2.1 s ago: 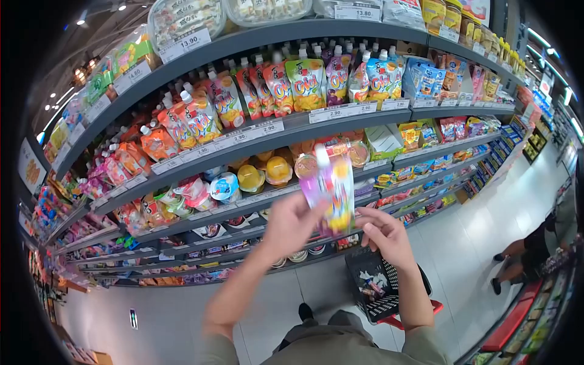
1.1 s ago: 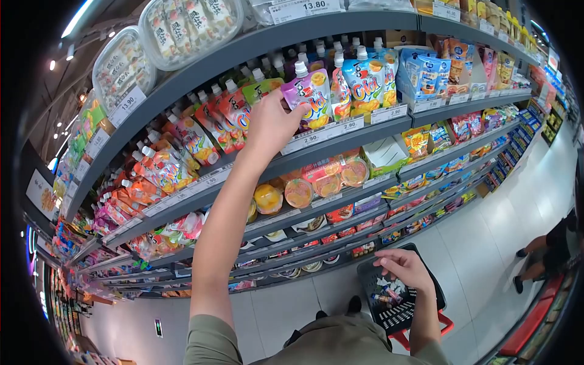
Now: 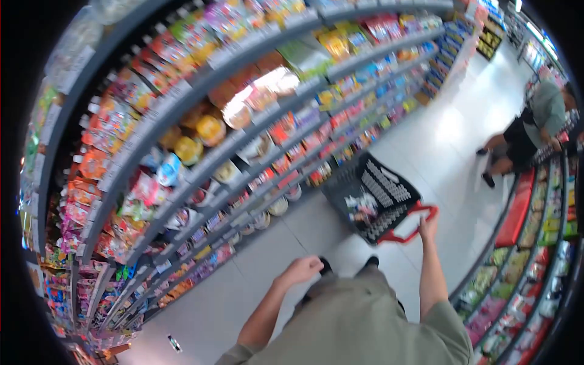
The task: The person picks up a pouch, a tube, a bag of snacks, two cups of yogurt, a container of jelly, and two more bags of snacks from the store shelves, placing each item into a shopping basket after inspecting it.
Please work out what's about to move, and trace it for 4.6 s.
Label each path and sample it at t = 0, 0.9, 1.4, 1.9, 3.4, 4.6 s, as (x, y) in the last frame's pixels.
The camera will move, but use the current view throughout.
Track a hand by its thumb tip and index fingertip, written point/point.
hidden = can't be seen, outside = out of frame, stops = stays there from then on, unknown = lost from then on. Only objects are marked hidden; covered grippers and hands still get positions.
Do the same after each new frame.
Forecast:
black shopping basket with red handle: (372, 199) (393, 200) (391, 194) (392, 200) (411, 185) (410, 193)
left hand: (321, 267)/(319, 266) (404, 245)/(399, 246) (439, 230)/(426, 234) (446, 208)/(438, 217) (459, 161)/(458, 168) (463, 194)/(462, 200)
right hand: (422, 217)/(438, 208) (433, 240)/(433, 231) (438, 225)/(435, 219) (466, 180)/(460, 180) (431, 118)/(429, 120) (398, 193)/(394, 194)

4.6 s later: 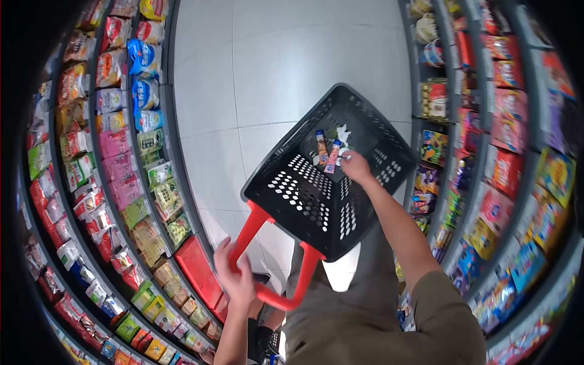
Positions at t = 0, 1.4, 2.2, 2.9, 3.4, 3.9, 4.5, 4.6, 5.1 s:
black shopping basket with red handle: (328, 173) (342, 205) (339, 204) (339, 204) (339, 204) (341, 200) stops
orange tube with blue cap: (322, 149) (378, 347) outside hidden hidden hidden hidden hidden hidden
left hand: (242, 257)/(236, 246) (283, 349)/(290, 339) outside outside outside (291, 303)/(285, 285) (290, 296)/(288, 285) stops
right hand: (341, 160)/(345, 155) (351, 351)/(383, 328) outside unknown

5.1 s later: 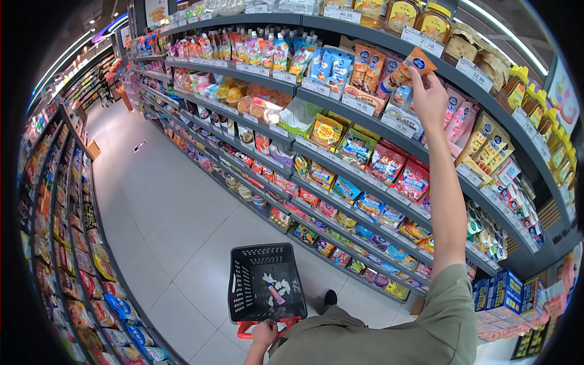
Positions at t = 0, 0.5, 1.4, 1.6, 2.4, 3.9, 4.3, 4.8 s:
orange tube with blue cap: (406, 73) (387, 76) hidden hidden hidden hidden hidden (386, 79)
pink tube with blue cap: (276, 295) (276, 295) (276, 295) (276, 295) (276, 295) (276, 294) (268, 275) (266, 287)
right hand: (412, 70)/(414, 69) (388, 71)/(397, 79) (402, 102)/(409, 97) (354, 247)/(354, 240) (355, 289)/(355, 292) (273, 294)/(281, 293) (268, 277)/(271, 277) (267, 290)/(265, 280)

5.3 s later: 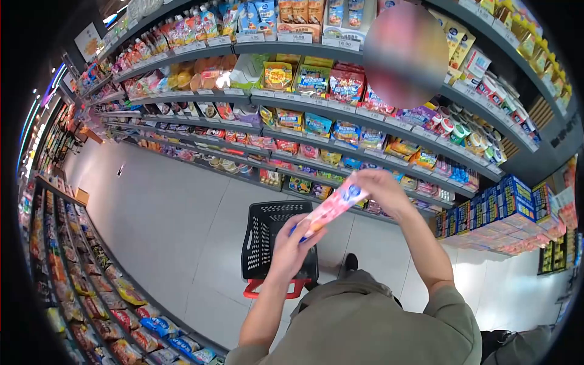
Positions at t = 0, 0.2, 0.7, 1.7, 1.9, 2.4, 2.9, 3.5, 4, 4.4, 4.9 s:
pink tube with blue cap: (330, 208) (374, 194) (417, 168) (415, 148) (458, 63) (422, 23) (415, 28) stops
left hand: (305, 220)/(312, 216) (357, 218)/(367, 212) (421, 196)/(423, 188) (393, 192)/(391, 184) (353, 215)/(356, 215) (339, 241)/(340, 244) (343, 243)/(343, 246) (340, 246)/(340, 248) (284, 309)/(276, 293) (281, 300)/(271, 299) (292, 281)/(286, 287)
right hand: (355, 179)/(350, 182) (388, 153)/(380, 161) (427, 122)/(417, 128) (430, 142)/(424, 138) (470, 64)/(467, 62) (427, 20)/(432, 25) (422, 22)/(430, 28) (426, 27)/(436, 22) (361, 216)/(358, 214) (314, 301)/(296, 282) (304, 264)/(303, 263)

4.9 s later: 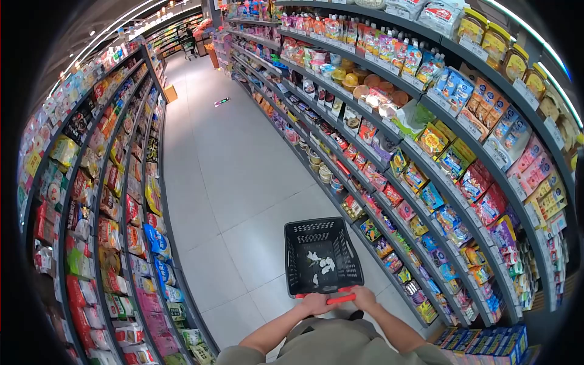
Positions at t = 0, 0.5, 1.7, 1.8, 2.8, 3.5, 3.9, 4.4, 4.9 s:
black shopping basket with red handle: (322, 258) (313, 233) (263, 162) (260, 156) (245, 120) (231, 106) (231, 102) (243, 106) (238, 101)
left hand: (339, 304)/(326, 305) (329, 265)/(325, 275) (277, 173)/(276, 183) (270, 168)/(270, 177) (249, 128)/(248, 136) (227, 117)/(226, 122) (217, 112)/(217, 114) (216, 103)/(218, 109) (222, 90)/(221, 96)
right hand: (350, 297)/(350, 295) (347, 264)/(345, 263) (294, 174)/(295, 172) (287, 170)/(290, 169) (263, 129)/(265, 129) (241, 120)/(244, 119) (221, 121)/(227, 121) (211, 114)/(218, 116) (253, 138)/(253, 144)

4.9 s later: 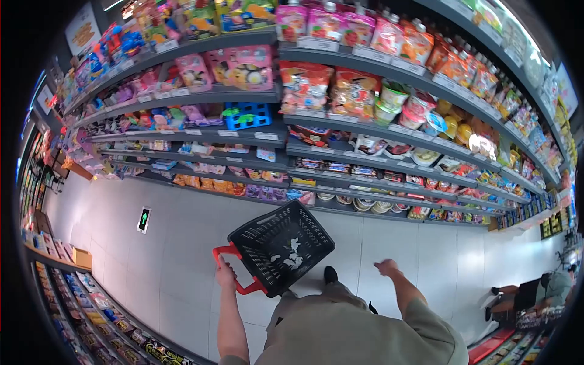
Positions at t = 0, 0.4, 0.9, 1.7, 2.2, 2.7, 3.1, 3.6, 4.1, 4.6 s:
black shopping basket with red handle: (280, 248) (247, 241) (252, 236) (261, 231) (255, 230) (244, 225) (201, 208) (201, 208) (201, 208) (231, 205)
red and clear bag of jelly snacks: (305, 89) (305, 89) (305, 89) (304, 89) (300, 92) (289, 94) (271, 159) (269, 192) (256, 197) (256, 210)
left hand: (219, 255)/(229, 265) (193, 238)/(202, 245) (194, 239)/(201, 248) (198, 246)/(204, 257) (199, 246)/(205, 256) (196, 234)/(186, 234) (242, 184)/(251, 172) (235, 208)/(244, 201) (232, 220)/(238, 210) (204, 247)/(196, 242)
right hand: (372, 267)/(379, 271) (363, 297)/(365, 303) (335, 236)/(337, 238) (319, 77)/(328, 70) (308, 83)/(313, 83) (305, 77)/(305, 73) (274, 132)/(282, 139) (276, 163)/(283, 172) (257, 166)/(264, 174) (255, 203)/(260, 206)

